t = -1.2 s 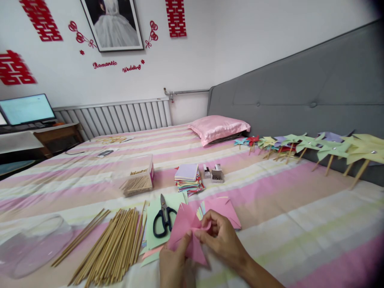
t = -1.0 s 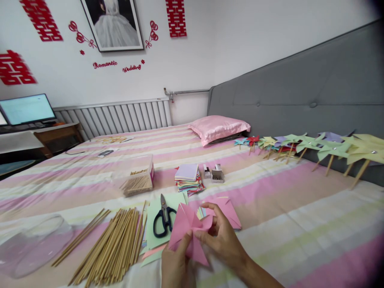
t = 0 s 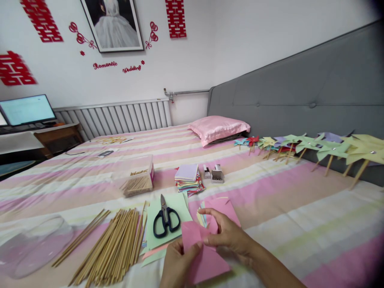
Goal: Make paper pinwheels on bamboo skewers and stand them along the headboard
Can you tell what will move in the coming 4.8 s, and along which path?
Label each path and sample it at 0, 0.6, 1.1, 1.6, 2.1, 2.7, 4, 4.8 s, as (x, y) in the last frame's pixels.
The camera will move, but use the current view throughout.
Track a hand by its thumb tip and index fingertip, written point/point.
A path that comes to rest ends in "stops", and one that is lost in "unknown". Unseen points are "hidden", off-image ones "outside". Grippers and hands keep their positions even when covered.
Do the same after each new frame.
pink paper pinwheel: (202, 248) (200, 246) (197, 244) (183, 235) (181, 235) (180, 229) (184, 230) (194, 233)
left hand: (202, 240)/(204, 240) (198, 238)/(199, 244) (196, 235)/(197, 241) (187, 229)/(184, 232) (187, 231)/(186, 232) (187, 230)/(186, 235) (193, 231)/(189, 238) (200, 233)/(200, 234)
right hand: (205, 241)/(201, 212) (204, 236)/(201, 206) (207, 218)/(205, 205) (203, 243)/(197, 233) (195, 254)/(187, 248) (192, 235)/(194, 239) (193, 236)/(201, 238) (200, 231)/(203, 214)

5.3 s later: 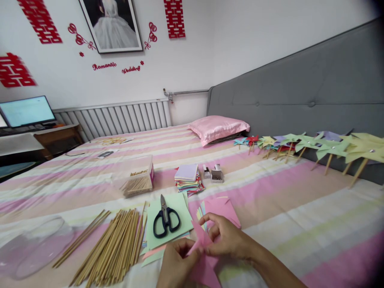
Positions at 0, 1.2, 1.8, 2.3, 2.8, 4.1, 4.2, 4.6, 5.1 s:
pink paper pinwheel: (203, 248) (177, 233) (181, 228) (185, 227) (186, 226) (199, 234) (199, 234) (199, 234) (192, 235)
left hand: (205, 247)/(202, 254) (179, 232)/(175, 234) (184, 231)/(183, 235) (188, 231)/(187, 237) (190, 230)/(189, 234) (198, 237)/(198, 244) (199, 236)/(199, 240) (200, 236)/(199, 238) (192, 233)/(192, 237)
right hand: (207, 253)/(201, 227) (197, 252)/(189, 244) (191, 245)/(191, 250) (195, 235)/(198, 244) (193, 232)/(195, 241) (199, 235)/(198, 217) (200, 234)/(200, 217) (199, 232)/(200, 219) (203, 217)/(203, 210)

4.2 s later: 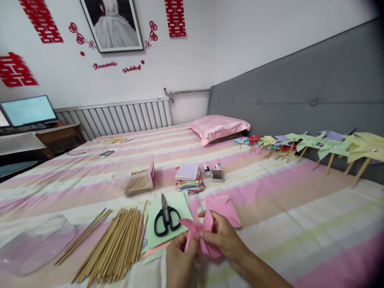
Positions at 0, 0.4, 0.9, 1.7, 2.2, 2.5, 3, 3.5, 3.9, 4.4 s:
pink paper pinwheel: (200, 233) (199, 233) (192, 233) (189, 233) (188, 230) (188, 230) (188, 229) (188, 230) (189, 232) (191, 231)
small metal thumbtack: hidden hidden hidden hidden hidden hidden hidden (216, 174) (229, 187) (240, 201)
left hand: (200, 235)/(200, 238) (201, 234)/(200, 237) (192, 231)/(193, 236) (188, 231)/(190, 233) (187, 229)/(187, 236) (188, 230)/(188, 235) (188, 228)/(188, 235) (187, 229)/(188, 236) (189, 229)/(190, 234) (191, 229)/(191, 232)
right hand: (201, 233)/(200, 216) (200, 231)/(200, 217) (203, 216)/(204, 208) (223, 182)/(221, 180) (217, 177)/(218, 175) (216, 178)/(218, 176) (215, 179)/(217, 177) (215, 175)/(216, 174) (232, 189)/(228, 188) (244, 201)/(240, 201)

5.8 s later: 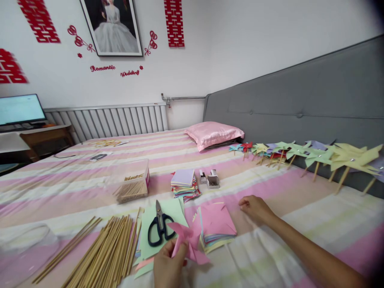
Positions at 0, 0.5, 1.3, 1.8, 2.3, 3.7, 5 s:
left hand: (188, 238)/(187, 240) (187, 239)/(187, 243) (187, 238)/(187, 240) (193, 241)/(193, 248) (195, 243)/(194, 255) (196, 244)/(194, 258) (196, 245)/(195, 253)
right hand: (245, 205)/(240, 207) (242, 208)/(239, 210) (195, 246)/(192, 251) (194, 245)/(192, 248) (196, 246)/(195, 249) (197, 243)/(197, 249) (197, 243)/(202, 244)

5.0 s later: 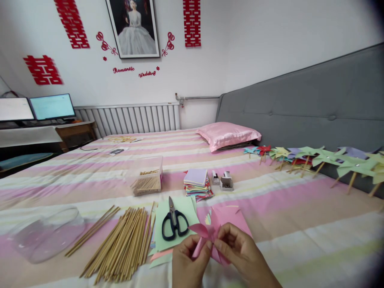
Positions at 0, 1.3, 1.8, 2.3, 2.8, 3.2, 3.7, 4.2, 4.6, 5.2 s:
pink paper pinwheel: (212, 237) (216, 242) (216, 240) (212, 240) (223, 226) (242, 208) stops
bamboo skewer: (150, 238) (150, 238) (150, 238) (150, 238) (150, 238) (150, 238) (150, 238) (150, 238) (150, 238) (157, 227)
left hand: (214, 242)/(212, 250) (216, 243)/(217, 247) (218, 244)/(216, 244) (212, 240)/(213, 249) (203, 234)/(205, 239) (188, 228)/(188, 233) (187, 231)/(183, 234) (188, 232)/(187, 236) (155, 239)/(157, 240) (146, 242)/(149, 249)
right hand: (215, 240)/(219, 242) (217, 242)/(211, 241) (215, 239)/(215, 242) (215, 240)/(214, 243) (222, 226)/(222, 227) (245, 207)/(251, 210) (243, 208)/(249, 210) (242, 208)/(247, 210) (244, 209)/(249, 210) (246, 209)/(251, 211)

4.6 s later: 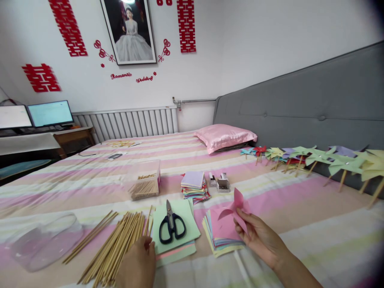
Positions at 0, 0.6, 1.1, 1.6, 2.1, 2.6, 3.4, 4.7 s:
pink paper pinwheel: (235, 210) (236, 211) (235, 210) (231, 217) (235, 222) (234, 223) (217, 244) (215, 239)
bamboo skewer: (150, 230) (151, 230) (154, 232) (193, 214) (214, 227) (211, 223) (205, 229) (214, 230)
left hand: (152, 243)/(154, 244) (143, 246)/(146, 253) (142, 246)/(146, 256) (181, 237)/(181, 242) (194, 243)/(194, 255) (187, 238)/(187, 244) (192, 241)/(195, 243) (194, 243)/(200, 239)
right hand: (237, 210)/(242, 211) (238, 210)/(244, 212) (238, 210)/(243, 213) (233, 213)/(234, 214) (238, 219)/(231, 218) (232, 222)/(228, 224) (222, 236)/(218, 238) (226, 236)/(223, 237)

